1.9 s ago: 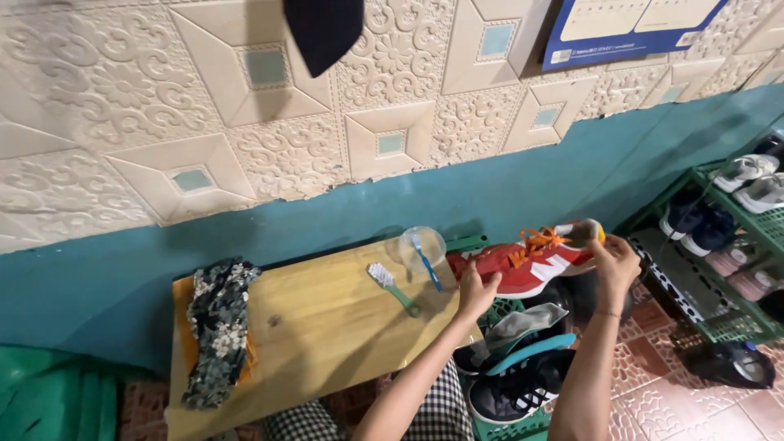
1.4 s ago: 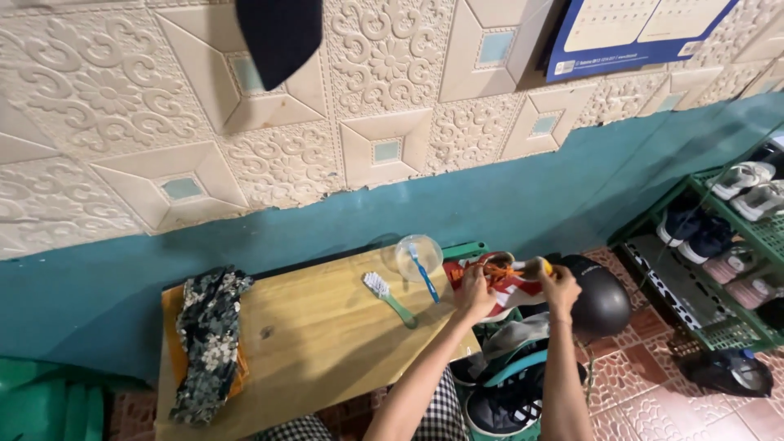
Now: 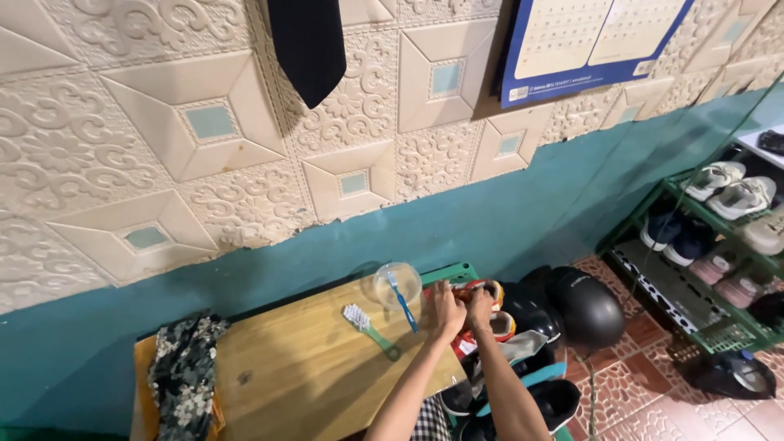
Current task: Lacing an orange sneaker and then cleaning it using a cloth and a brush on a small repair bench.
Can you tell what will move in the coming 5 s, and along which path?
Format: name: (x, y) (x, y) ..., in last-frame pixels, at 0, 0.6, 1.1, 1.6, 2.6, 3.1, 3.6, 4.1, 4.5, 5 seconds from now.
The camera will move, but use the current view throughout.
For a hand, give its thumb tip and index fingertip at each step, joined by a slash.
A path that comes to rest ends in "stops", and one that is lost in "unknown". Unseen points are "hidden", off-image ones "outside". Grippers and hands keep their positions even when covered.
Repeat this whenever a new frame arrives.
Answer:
red and white sneaker: (467, 293) (480, 274) outside (172, 426) (244, 409) (251, 418) (252, 415) (260, 409) (265, 406) (278, 393)
orange shoelace: hidden (490, 256) (398, 279) (264, 350) (291, 344) (292, 336) (292, 339) (296, 346) (291, 351) (297, 345)
left hand: (456, 301)/(447, 279) (473, 304)/(459, 275) (352, 331)/(309, 313) (232, 351)/(185, 361) (285, 310)/(278, 304) (280, 325)/(291, 319) (297, 363)/(287, 329) (290, 349)/(260, 342) (295, 358)/(284, 356) (293, 361)/(283, 363)
right hand: (466, 298)/(476, 292) (497, 264)/(509, 258) (422, 285)/(438, 271) (292, 387)/(288, 347) (297, 355)/(289, 346) (295, 357)/(284, 357) (296, 334)/(295, 324) (306, 346)/(285, 343) (302, 346)/(293, 342) (322, 325)/(321, 324)

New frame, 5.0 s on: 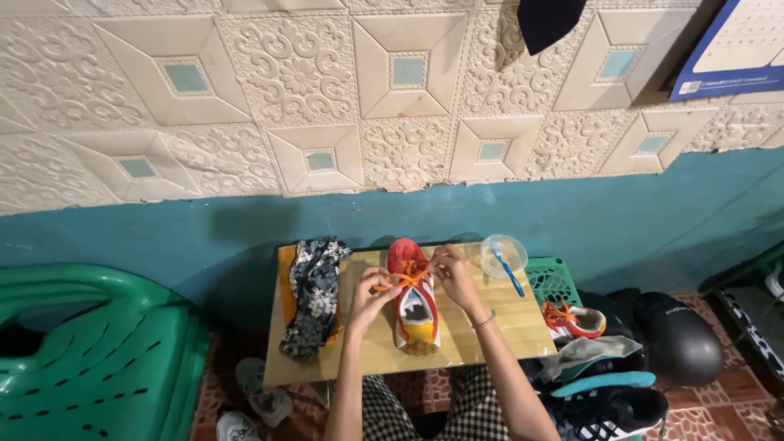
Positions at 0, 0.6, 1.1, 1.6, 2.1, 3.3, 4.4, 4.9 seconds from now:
left hand: (403, 289)/(393, 289) (415, 283)/(421, 277) (418, 284)/(419, 278) (417, 286)/(418, 280) (413, 281)/(411, 278) (386, 270)/(376, 272) (314, 279)/(307, 278) (368, 280)/(361, 277)
right hand: (429, 268)/(428, 267) (422, 290)/(418, 284) (419, 291)/(420, 286) (424, 289)/(422, 287) (418, 288)/(417, 282) (452, 279)/(448, 260) (423, 269)/(417, 267) (410, 279)/(409, 276)

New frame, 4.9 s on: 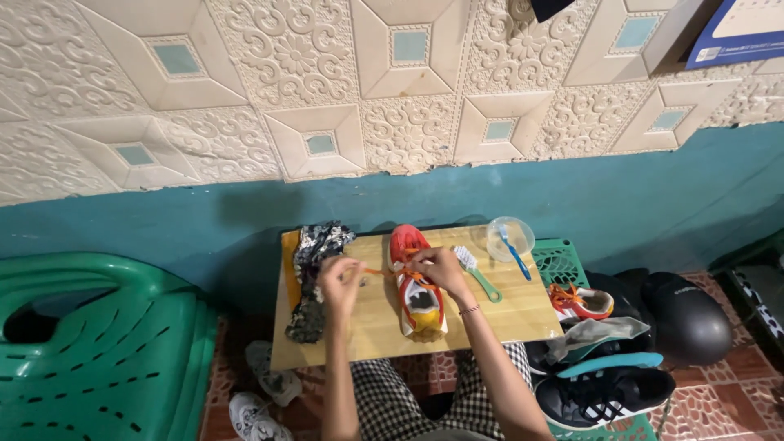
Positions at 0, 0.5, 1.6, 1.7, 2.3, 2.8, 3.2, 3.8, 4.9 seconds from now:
orange shoelace: (403, 269) (414, 258) stops
left hand: (364, 264)/(357, 262) (414, 272)/(410, 266) (413, 274)/(415, 267) (415, 274)/(412, 265) (413, 271)/(414, 269) (411, 269)/(411, 264) (406, 265)/(406, 263) (414, 266)/(409, 262) (331, 250)/(335, 250)
right hand: (406, 263)/(405, 260) (429, 223)/(434, 213) (417, 274)/(418, 267) (416, 272)/(418, 267) (418, 274)/(419, 268) (418, 273)/(419, 264) (421, 273)/(420, 267) (417, 270)/(412, 262) (456, 229)/(447, 225)

